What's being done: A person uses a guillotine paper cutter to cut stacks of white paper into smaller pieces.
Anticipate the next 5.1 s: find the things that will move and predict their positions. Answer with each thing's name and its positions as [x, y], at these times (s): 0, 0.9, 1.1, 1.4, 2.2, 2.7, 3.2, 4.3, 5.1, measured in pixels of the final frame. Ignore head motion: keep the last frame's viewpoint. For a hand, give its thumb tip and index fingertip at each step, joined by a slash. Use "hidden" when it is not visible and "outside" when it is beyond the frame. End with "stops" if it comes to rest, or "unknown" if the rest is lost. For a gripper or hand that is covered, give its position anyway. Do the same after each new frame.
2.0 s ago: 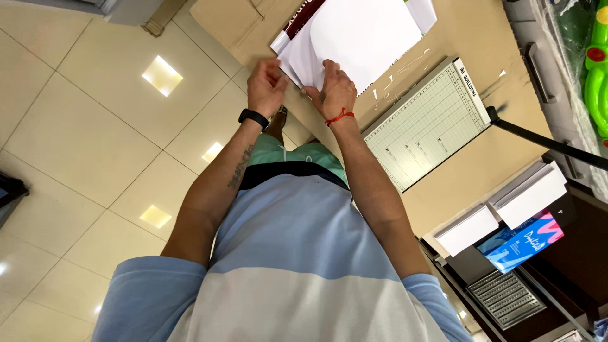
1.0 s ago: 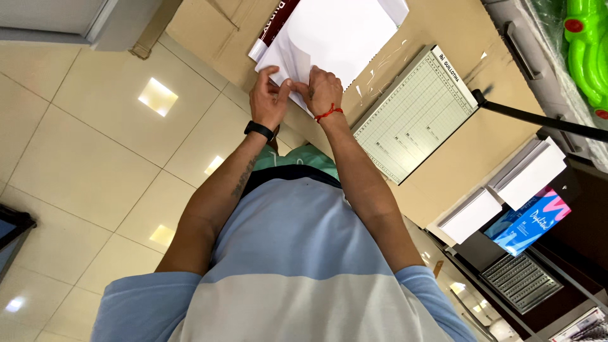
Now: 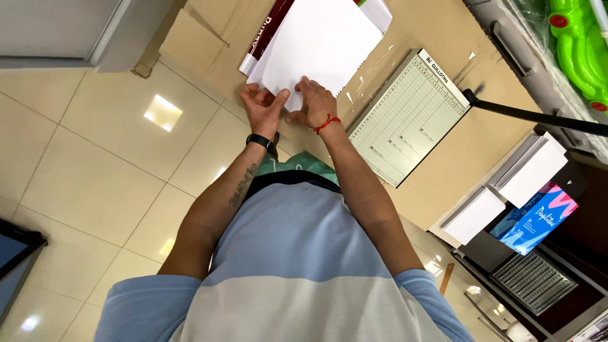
white paper sheets: [315, 49] [344, 85] [397, 106] [421, 137] [409, 147] [433, 152] [437, 145] [441, 146] [451, 152]
left hand: [290, 88]/[260, 84] [309, 69]/[316, 67] [354, 78]/[363, 77] [401, 118]/[409, 111] [401, 125]/[405, 104] [422, 133]/[438, 125] [436, 137]/[444, 113] [438, 138]/[446, 117] [448, 158]/[459, 129]
right hand: [289, 119]/[296, 90] [383, 97]/[419, 72] [417, 132]/[430, 128] [419, 160]/[430, 157] [424, 172]/[425, 174] [444, 171]/[444, 173] [444, 165]/[442, 167] [453, 166]/[448, 167] outside

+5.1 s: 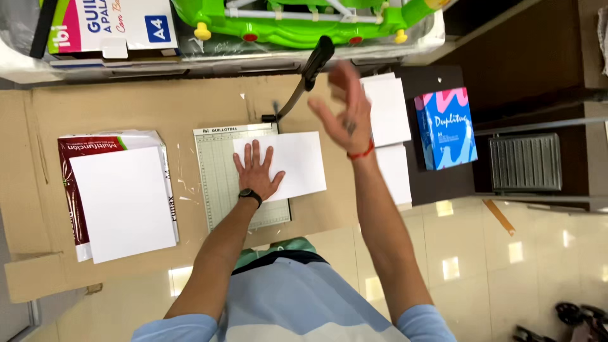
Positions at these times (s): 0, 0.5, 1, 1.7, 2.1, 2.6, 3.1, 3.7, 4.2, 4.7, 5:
white paper sheets: [283, 165] [283, 166] [278, 167] [278, 168] [278, 167] [279, 167] [278, 168] [258, 168] [259, 167] [264, 170] [264, 169]
black guillotine cutter lever: [308, 76] [311, 90] [300, 162] [297, 172] [297, 173] [297, 175] [287, 176] [283, 180] [284, 179] [301, 172] [308, 99]
right hand: [310, 102]/[336, 71] [301, 68]/[308, 57] [296, 184]/[303, 180] [296, 202]/[307, 194] [298, 203]/[307, 195] [297, 208]/[307, 199] [290, 243]/[298, 233] [286, 248]/[284, 247] [283, 243]/[286, 244] [322, 194]/[294, 197] [314, 114]/[297, 110]

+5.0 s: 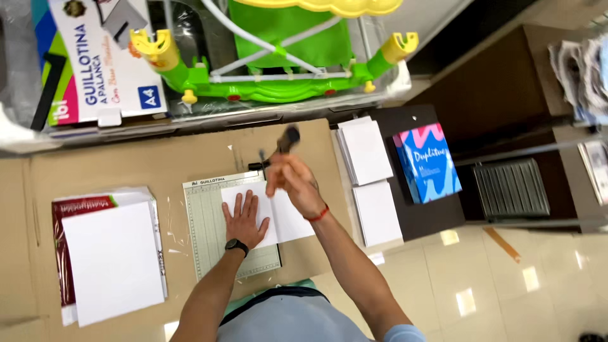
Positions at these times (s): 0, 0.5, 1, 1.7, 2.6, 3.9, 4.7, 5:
white paper sheets: [251, 213] [255, 214] [295, 206] stops
white paper sheets: [113, 263] [113, 263] [113, 263] [113, 263] [92, 258] [97, 254] [101, 250] [104, 249]
left hand: [269, 215]/[256, 191] [279, 216]/[264, 194] [301, 228]/[291, 208] [212, 292]/[202, 280] [97, 327]/[93, 322] [112, 307]/[111, 301] stops
right hand: [286, 163]/[270, 160] [283, 232]/[285, 228] [318, 226]/[321, 224] [198, 283]/[200, 276] [126, 308]/[110, 288] [114, 312]/[103, 281] [127, 308]/[115, 278] [128, 305]/[118, 278]

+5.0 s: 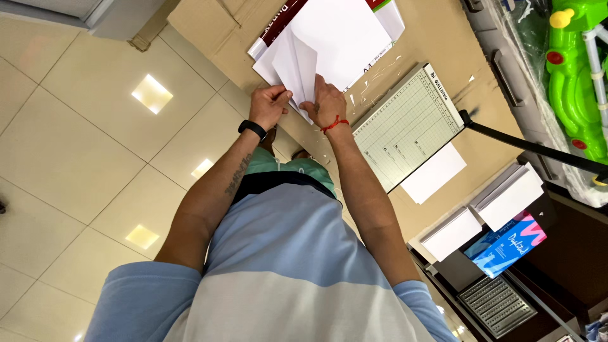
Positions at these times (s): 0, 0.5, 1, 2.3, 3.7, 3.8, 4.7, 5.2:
white paper sheets: [333, 44] [329, 46] [323, 45] [383, 155] [433, 161] stops
left hand: [291, 92]/[292, 89] [287, 88]/[284, 95] [300, 92]/[290, 89] [373, 127]/[381, 105] [430, 150]/[444, 131] [430, 150]/[444, 131] [431, 151]/[445, 131] [432, 156]/[443, 132]
right hand: [299, 106]/[314, 78] [296, 111]/[310, 79] [295, 115]/[307, 81] [399, 188]/[401, 189] [443, 191]/[441, 192] [444, 191]/[441, 191] [443, 190]/[439, 189] [445, 200]/[441, 199]

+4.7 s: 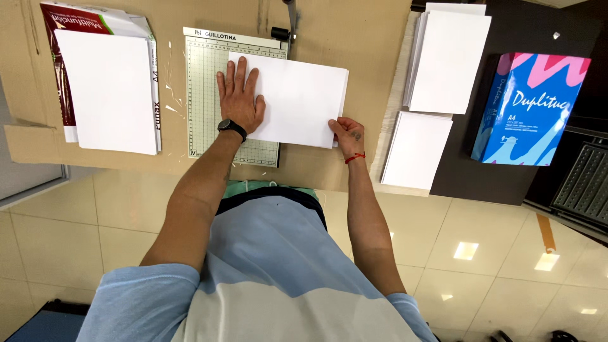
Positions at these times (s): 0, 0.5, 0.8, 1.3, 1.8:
white paper sheets: [285, 101] [286, 103] [285, 105] [277, 102] [274, 106]
black guillotine cutter lever: [292, 15] [292, 15] [292, 15] outside [267, 7]
left hand: [262, 97]/[256, 68] [271, 100]/[259, 70] [276, 110]/[275, 77] [273, 116]/[272, 78] [271, 118]/[269, 81]
right hand: [329, 120]/[333, 119] [341, 126]/[343, 128] [335, 104]/[340, 107] [243, 21]/[270, 47] [198, 13]/outside

